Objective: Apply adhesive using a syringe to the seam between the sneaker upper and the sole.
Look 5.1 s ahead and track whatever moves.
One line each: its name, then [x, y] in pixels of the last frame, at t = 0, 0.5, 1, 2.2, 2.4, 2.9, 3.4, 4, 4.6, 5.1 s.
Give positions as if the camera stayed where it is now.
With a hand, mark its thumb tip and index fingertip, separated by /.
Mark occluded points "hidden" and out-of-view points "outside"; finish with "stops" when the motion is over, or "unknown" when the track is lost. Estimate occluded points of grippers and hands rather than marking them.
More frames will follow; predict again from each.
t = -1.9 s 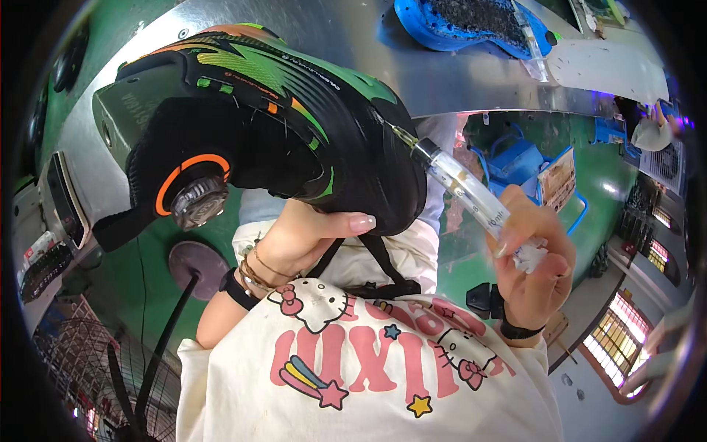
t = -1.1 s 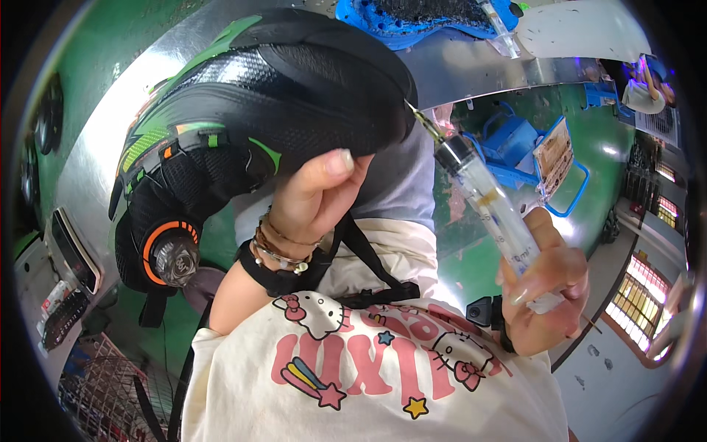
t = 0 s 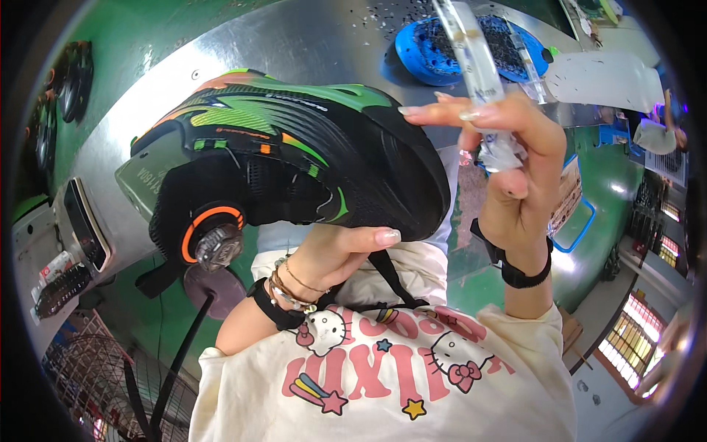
black and green sneaker: [287, 160] [289, 157] [314, 117] [352, 196] [382, 118] [392, 33] [406, 2] [280, 90] [250, 133] [253, 141]
syringe with dark tip: [475, 61] [534, 87] [505, 101] [590, 182] [573, 173] [542, 144] [458, 120] [404, 158] [405, 194] [413, 202]
left hand: [387, 236]/[394, 192] [381, 223]/[394, 193] [391, 153]/[412, 131] [375, 82]/outside [418, 55]/outside [449, 13]/outside outside unknown
right hand: [512, 212]/[472, 107] [579, 181]/[543, 91] [465, 171]/[506, 85] [649, 329]/[607, 285] [631, 352]/[590, 302] [642, 285]/[590, 253] [574, 208]/[506, 199] [504, 217]/[435, 205] [487, 248]/[432, 232] [494, 250]/[439, 238]

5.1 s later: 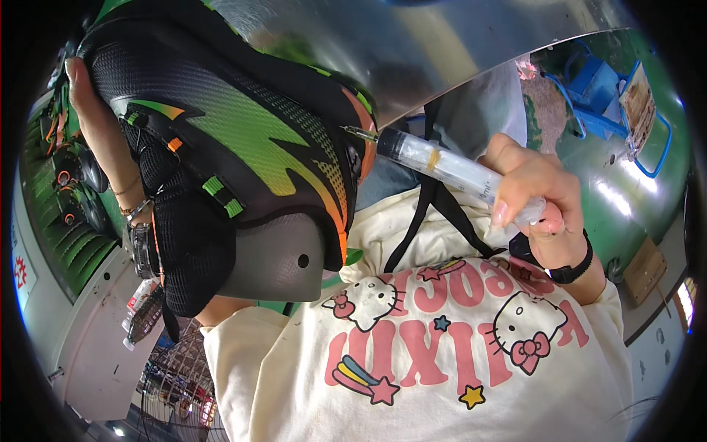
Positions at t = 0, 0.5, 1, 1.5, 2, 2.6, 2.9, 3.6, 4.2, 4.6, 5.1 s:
black and green sneaker: [226, 160] [229, 167] [252, 159] [242, 109] [85, 143] [79, 143] stops
black and green sneaker: hidden hidden hidden hidden hidden hidden hidden [257, 209] [85, 365] [25, 239] hidden
syringe with dark tip: [442, 166] [440, 182] outside outside hidden outside outside outside [654, 100] [634, 90] [534, 28]
left hand: [73, 71]/[118, 39] [78, 77]/[124, 52] [172, 217]/[182, 196] [251, 234]/[272, 187] [91, 151]/[96, 143] unknown
right hand: [560, 231]/[489, 207] [550, 248]/[487, 222] [615, 48]/outside [602, 15]/outside unknown

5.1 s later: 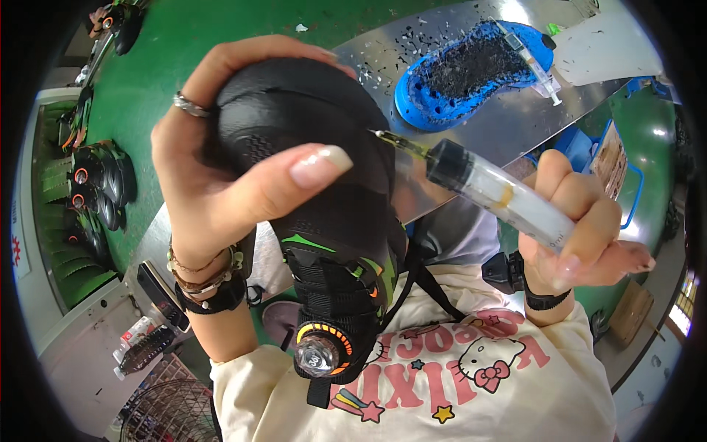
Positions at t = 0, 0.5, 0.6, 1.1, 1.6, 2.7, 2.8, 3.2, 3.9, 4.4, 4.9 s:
black and green sneaker: [320, 215] [314, 198] [309, 202] [285, 225] [279, 239] [281, 245] [279, 245] [263, 223] [351, 233] stops
syringe with dark tip: [499, 197] [446, 198] [441, 203] [426, 236] [434, 254] [440, 267] [440, 264] [506, 130] [537, 218] [504, 263] [518, 265]
left hand: [345, 159]/[305, 51] [233, 126]/[248, 52] [214, 121]/[239, 51] [160, 107]/[214, 68] [174, 128]/[206, 91] [190, 140]/[201, 108] [188, 142]/[197, 112] [190, 253]/[197, 235] [413, 305]/[418, 241] [435, 296]/[432, 245] [433, 294]/[431, 250]
right hand: [652, 267]/[566, 282] [578, 215]/[504, 261] [560, 213]/[495, 257] [503, 238]/[467, 267] [501, 256]/[473, 282] [501, 272]/[474, 294] [506, 278]/[475, 291] [554, 145]/[511, 152] [598, 260]/[546, 250] [583, 354]/[523, 306] [587, 300]/[545, 291]

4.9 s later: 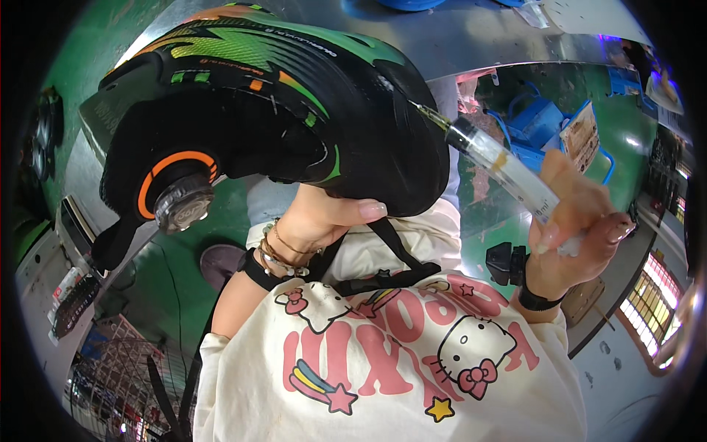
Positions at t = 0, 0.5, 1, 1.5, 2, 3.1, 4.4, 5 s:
black and green sneaker: [271, 116] [302, 92] [298, 23] outside [183, 161] [194, 190] [212, 174] [206, 162]
syringe with dark tip: [503, 168] [543, 195] [531, 132] [595, 126] outside outside stops
syringe with clear tip: outside outside outside outside outside [527, 1] [340, 117] [363, 122]
left hand: [375, 214]/[375, 154] [377, 164]/[396, 112] [420, 46]/[433, 35] [407, 12]/[423, 5] [155, 269]/[157, 251] [90, 231]/[98, 213] [91, 231]/[108, 218] [81, 208]/[103, 200]
right hand: [612, 221]/[538, 215] [621, 259]/[565, 268] [581, 300]/[517, 229] [574, 200]/[556, 175] [462, 5]/outside [540, 22]/[527, 22] [525, 250]/[460, 246] [534, 261]/[454, 242]

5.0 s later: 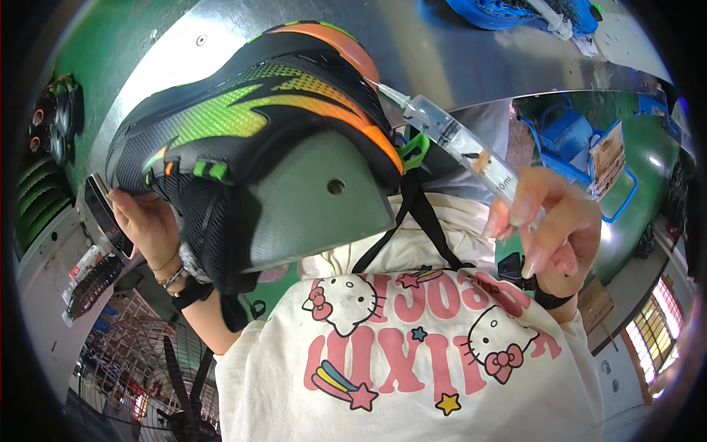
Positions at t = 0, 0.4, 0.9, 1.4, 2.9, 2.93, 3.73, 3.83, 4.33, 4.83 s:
black and green sneaker: [254, 149] [213, 76] [260, 113] [264, 119] [268, 151] [275, 154] [308, 130] [289, 110] [79, 46] [73, 53]
syringe with clear tip: [466, 149] [441, 82] [453, 78] [466, 84] [465, 137] [468, 150] [526, 225] [611, 194] [608, 34] [601, 50]
left hand: [112, 190]/[137, 182] [128, 171]/[146, 155] [253, 269]/[266, 193] [248, 273]/[267, 194] [270, 293]/[301, 204] [282, 290]/[310, 202] [381, 243]/[377, 163] [358, 225]/[358, 143] [73, 64]/[97, 48] unknown
right hand: [581, 286]/[519, 261] [516, 193]/[471, 188] [500, 170]/[464, 167] [519, 188]/[475, 188] [587, 202]/[516, 223] [586, 218]/[518, 235] [575, 332]/[549, 324] [614, 331]/[604, 304] [622, 82]/[608, 48] [637, 98]/[595, 62]

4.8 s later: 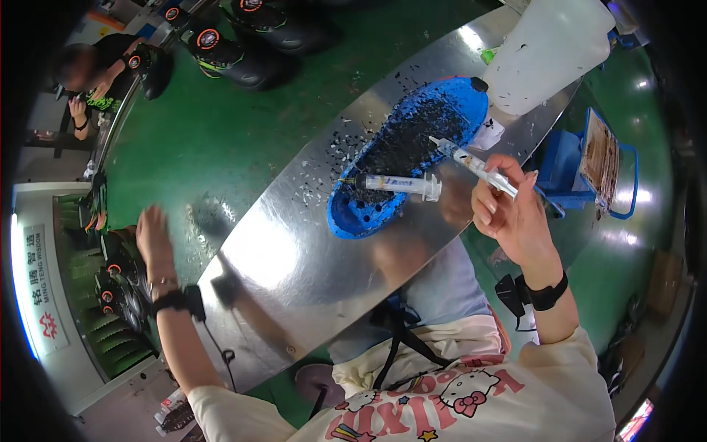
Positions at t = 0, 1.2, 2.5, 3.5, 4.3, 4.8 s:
black and green sneaker: [234, 61] [294, 340] [304, 349] [271, 312] [297, 340] [297, 340]
syringe with clear tip: [477, 167] [492, 166] [392, 350] [372, 323] [373, 328] [375, 332]
left hand: [146, 213]/[152, 206] [287, 400]/[277, 390] [206, 363]/[205, 347] [224, 370]/[227, 352] [294, 412]/[314, 375] [291, 412]/[310, 377]
right hand: [539, 170]/[487, 170] [528, 152]/[483, 165] [432, 372]/[419, 382] [432, 314]/[395, 344] [433, 314]/[394, 348] [440, 320]/[401, 352]

